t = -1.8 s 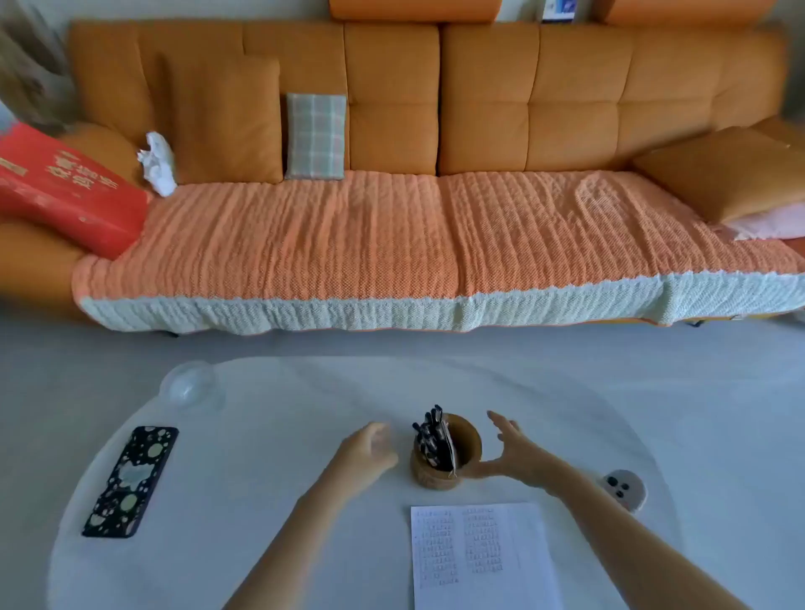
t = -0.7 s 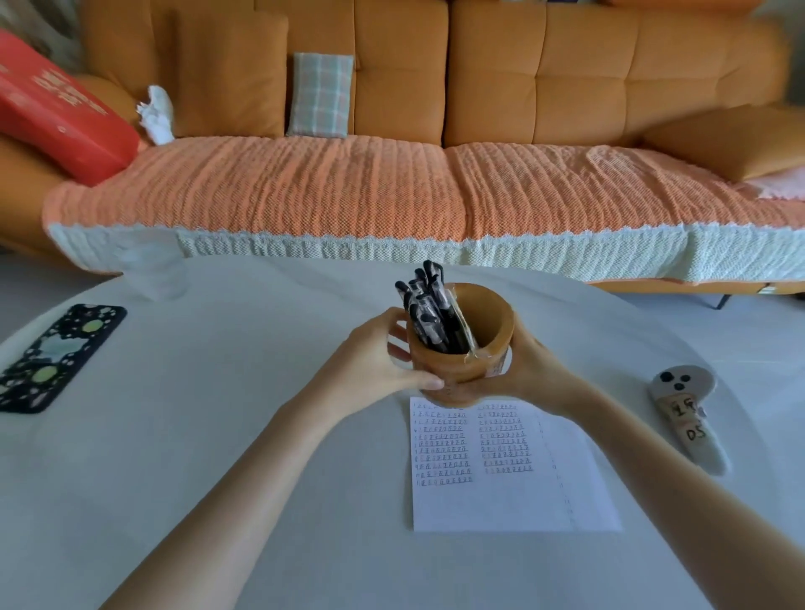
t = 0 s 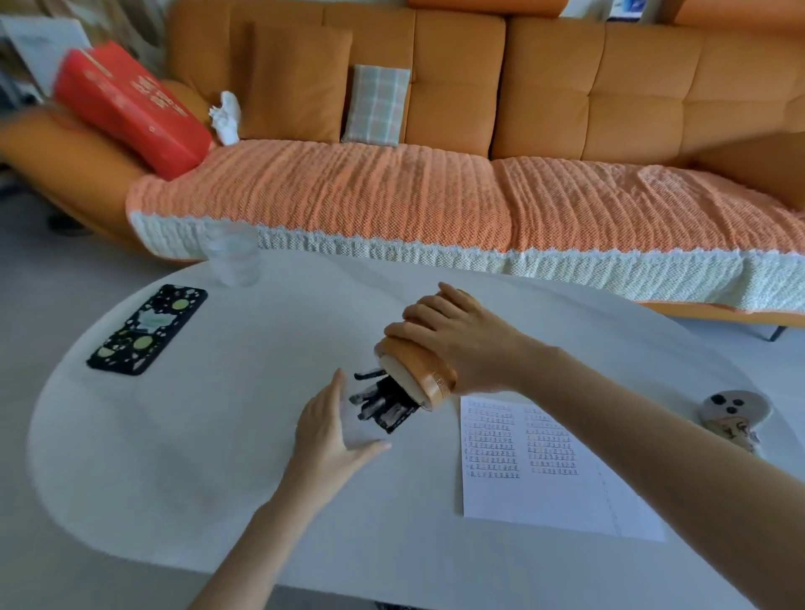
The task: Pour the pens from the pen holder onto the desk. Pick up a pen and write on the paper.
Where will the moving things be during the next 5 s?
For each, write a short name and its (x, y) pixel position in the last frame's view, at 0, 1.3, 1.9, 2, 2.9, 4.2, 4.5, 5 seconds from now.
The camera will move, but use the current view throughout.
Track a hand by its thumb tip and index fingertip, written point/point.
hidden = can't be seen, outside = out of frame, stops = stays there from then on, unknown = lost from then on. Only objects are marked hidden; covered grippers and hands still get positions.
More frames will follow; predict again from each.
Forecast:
bamboo pen holder: (419, 365) (422, 344) (465, 293) (473, 282) (507, 330) stops
left hand: (395, 447)/(343, 372) (406, 447)/(354, 373) (393, 437)/(370, 383) (395, 436)/(372, 385) (400, 445)/(368, 386) (377, 475)/(364, 458) (379, 470)/(366, 457) (397, 443)/(384, 439)
right hand: (429, 391)/(389, 328) (440, 346)/(397, 304) (474, 321)/(457, 248) (474, 330)/(480, 242) (497, 357)/(528, 297) (433, 445)/(418, 423) (414, 431)/(397, 412) (416, 419)/(421, 409)

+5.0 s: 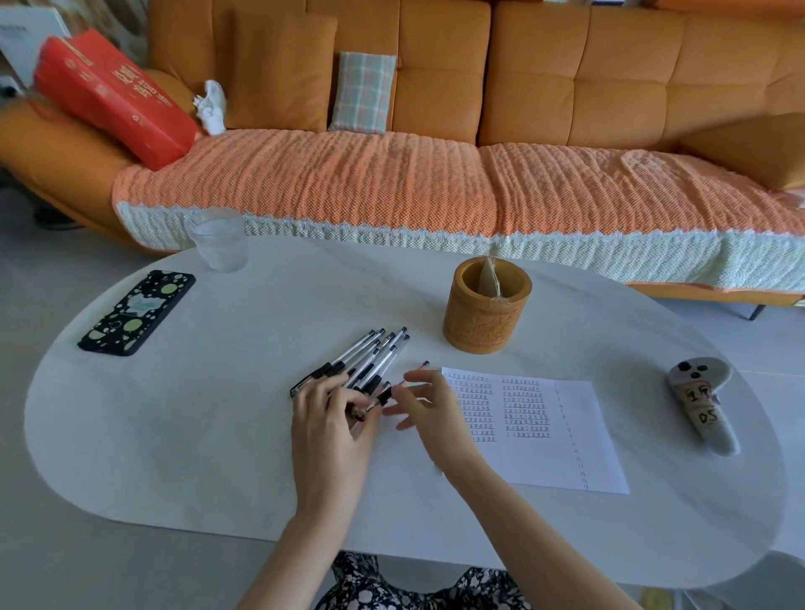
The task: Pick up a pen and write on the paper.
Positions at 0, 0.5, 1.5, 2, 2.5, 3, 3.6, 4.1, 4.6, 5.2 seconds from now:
bunch of gel pens: (360, 365) (348, 383) stops
red gel pen with black grip: (390, 392) (441, 375) (531, 414) (536, 419) (536, 416) (564, 407) (587, 420) (581, 415) stops
clear pen cap with black clip: hidden (409, 427) (480, 432) (468, 430) (457, 428) (446, 427) (476, 442) stops
left hand: (378, 410)/(366, 407) (433, 405)/(426, 393) (518, 417)/(519, 442) (516, 421)/(519, 450) (511, 418)/(514, 452) (478, 444)/(474, 420) (516, 460)/(502, 408) stops
right hand: (396, 388)/(402, 380) (427, 379)/(430, 374) (516, 407)/(512, 423) (524, 417)/(513, 429) (515, 411)/(510, 425) (548, 399)/(554, 412) (521, 394)/(536, 428) (530, 402)/(535, 435) stops

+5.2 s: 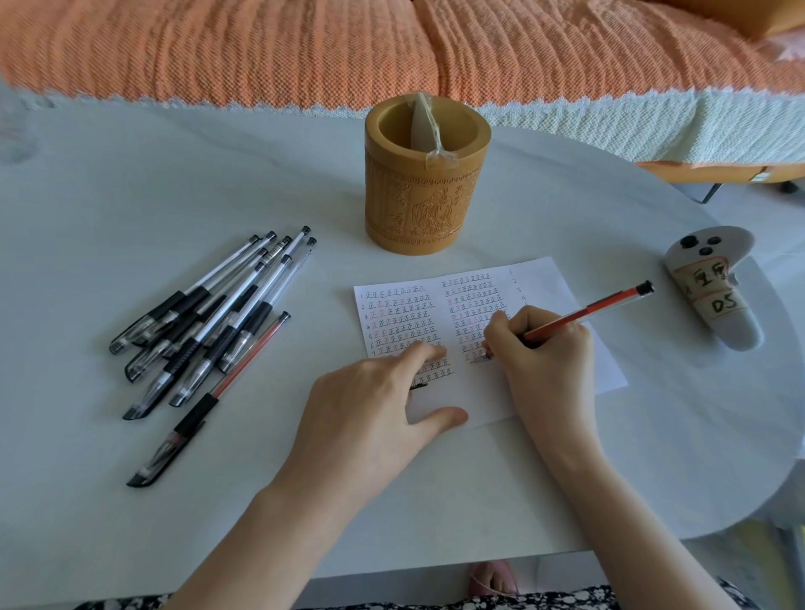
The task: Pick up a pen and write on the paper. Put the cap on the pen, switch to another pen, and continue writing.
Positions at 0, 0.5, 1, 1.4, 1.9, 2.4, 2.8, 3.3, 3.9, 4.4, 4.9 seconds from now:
red gel pen with black grip: (566, 322) (565, 322) (570, 323) (566, 323) (563, 324) (565, 323) (562, 325) (565, 324) (580, 322) (571, 309) (526, 323)
clear pen cap with black clip: (418, 386) (417, 386) (418, 386) (417, 386) (418, 386) (417, 385) (417, 386) (417, 386) (416, 383) (423, 371) (426, 371)
left hand: (479, 403)/(452, 335) (480, 402)/(453, 336) (479, 401)/(452, 335) (480, 401)/(452, 333) (481, 401)/(453, 332) (481, 400)/(454, 333) (481, 401)/(454, 334) (480, 401)/(452, 332) (479, 401)/(454, 341) (442, 372)/(465, 324) (459, 375)/(471, 325)
right hand: (492, 321)/(503, 359) (491, 321)/(506, 359) (494, 320)/(506, 357) (491, 322)/(504, 357) (489, 319)/(503, 360) (492, 325)/(508, 360) (486, 325)/(507, 361) (492, 333)/(511, 361) (504, 311)/(517, 354) (503, 304)/(508, 325) (460, 342)/(471, 354)

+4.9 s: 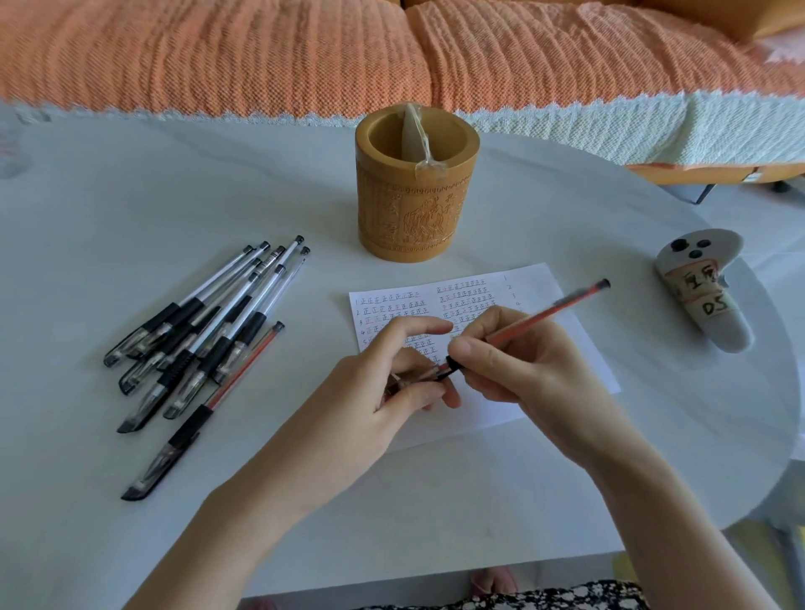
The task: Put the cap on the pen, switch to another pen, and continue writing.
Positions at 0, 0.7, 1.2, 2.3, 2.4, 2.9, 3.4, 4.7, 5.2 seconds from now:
red gel pen with black grip: (516, 331) (489, 326) (477, 326) (441, 263) stops
red gel pen with black grip: (204, 411) (204, 411) (204, 411) hidden hidden (324, 357) (415, 326) (578, 307) (568, 320)
clear pen cap with black clip: (418, 380) (404, 371) (402, 372) (395, 280) stops
clear pen cap with black clip: (147, 478) (147, 478) (147, 478) (147, 478) (147, 478) (254, 419) (358, 362) (401, 383) (412, 393)
left hand: (451, 383)/(462, 333) (435, 372)/(413, 375) (435, 369)/(410, 379) (271, 358)/(280, 337) (270, 359)/(281, 340) (368, 335)/(355, 314) (404, 344)/(404, 343) (465, 389)/(433, 360) (469, 401)/(441, 348)
right hand: (450, 350)/(462, 362) (443, 337)/(436, 355) (434, 337)/(427, 357) (461, 280)/(440, 304) (460, 290)/(439, 307) (385, 326)/(370, 334) (484, 270)/(452, 286) (536, 287)/(502, 280) (490, 310)/(516, 356)

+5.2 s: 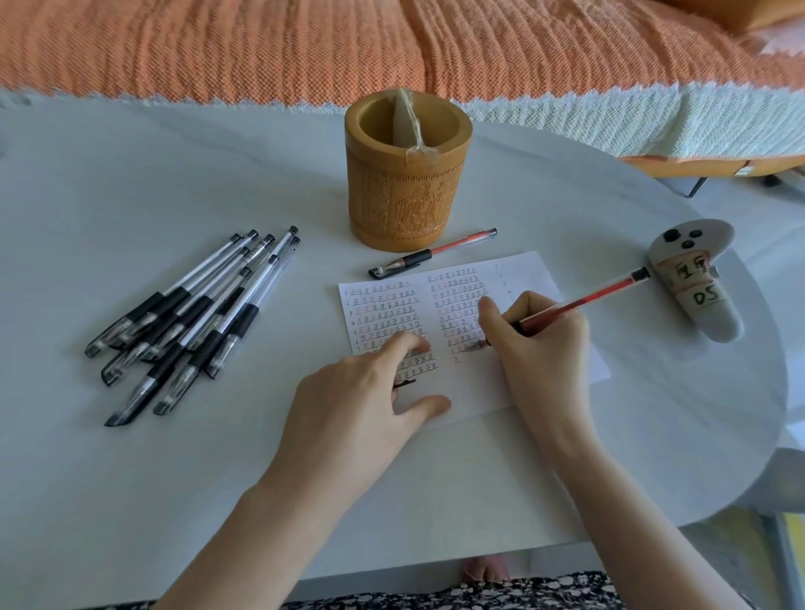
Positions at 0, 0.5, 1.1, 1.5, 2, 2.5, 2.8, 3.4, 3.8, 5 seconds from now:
clear pen cap with black clip: (404, 384) (404, 387) (404, 389) (405, 388) (404, 389) (404, 389) (405, 389) (405, 389) (404, 389) (425, 360)
left hand: (460, 391)/(432, 338) (461, 396)/(431, 340) (458, 392)/(430, 341) (458, 392)/(430, 341) (457, 392)/(428, 341) (458, 394)/(429, 340) (459, 393)/(430, 341) (461, 393)/(430, 339) (460, 392)/(431, 340) (428, 374)/(446, 316)
right hand: (482, 300)/(508, 347) (487, 310)/(510, 345) (487, 312)/(518, 346) (488, 311)/(513, 346) (489, 321)/(516, 347) (490, 316)/(516, 347) (486, 316)/(513, 349) (485, 322)/(514, 350) (488, 323)/(520, 348) (491, 293)/(515, 324)

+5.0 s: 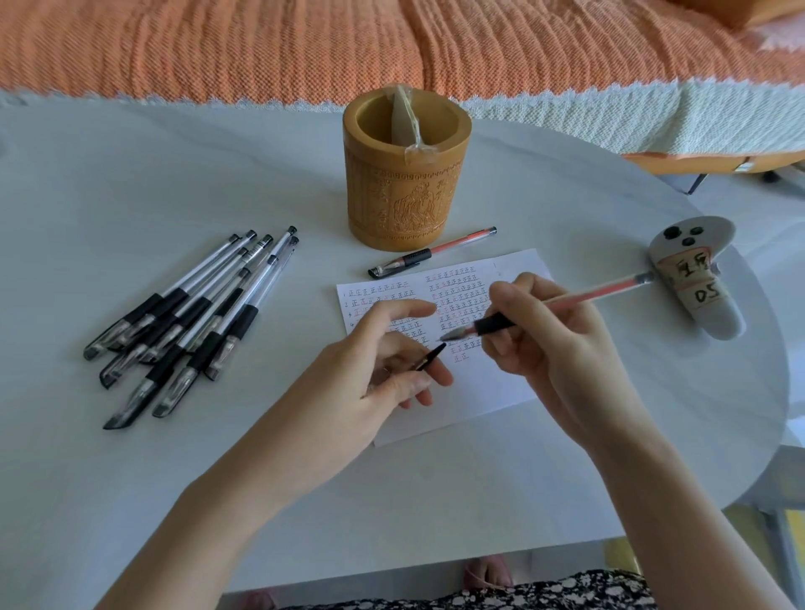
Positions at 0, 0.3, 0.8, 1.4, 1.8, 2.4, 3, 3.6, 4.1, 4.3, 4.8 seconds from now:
red gel pen with black grip: (548, 307) (524, 323) (490, 303) (460, 297) (444, 275) (422, 263) stops
black gel pen with clear barrel: hidden hidden hidden hidden hidden (244, 303) (239, 318) (367, 304) (416, 299) (423, 301) (470, 312)
clear pen cap with black clip: (425, 360) (423, 376) (405, 344) (399, 335) (403, 295) (375, 280) stops
left hand: (428, 374)/(446, 315) (444, 383)/(460, 315) (425, 354)/(431, 340) (415, 338)/(421, 336) (365, 308)/(367, 299) (241, 314)/(244, 293) (266, 304)/(260, 295) (375, 303)/(369, 292) (399, 322)/(386, 339) (401, 315)/(403, 339) (446, 332)/(440, 348)
right hand: (491, 291)/(515, 322) (455, 317)/(493, 345) (464, 310)/(441, 313) (442, 292)/(425, 322) (454, 252)/(431, 297) (446, 281)/(422, 292) (449, 290)/(423, 298) (414, 280)/(391, 277) (474, 239)/(446, 265) (481, 245)/(450, 268) (425, 304)/(469, 306)

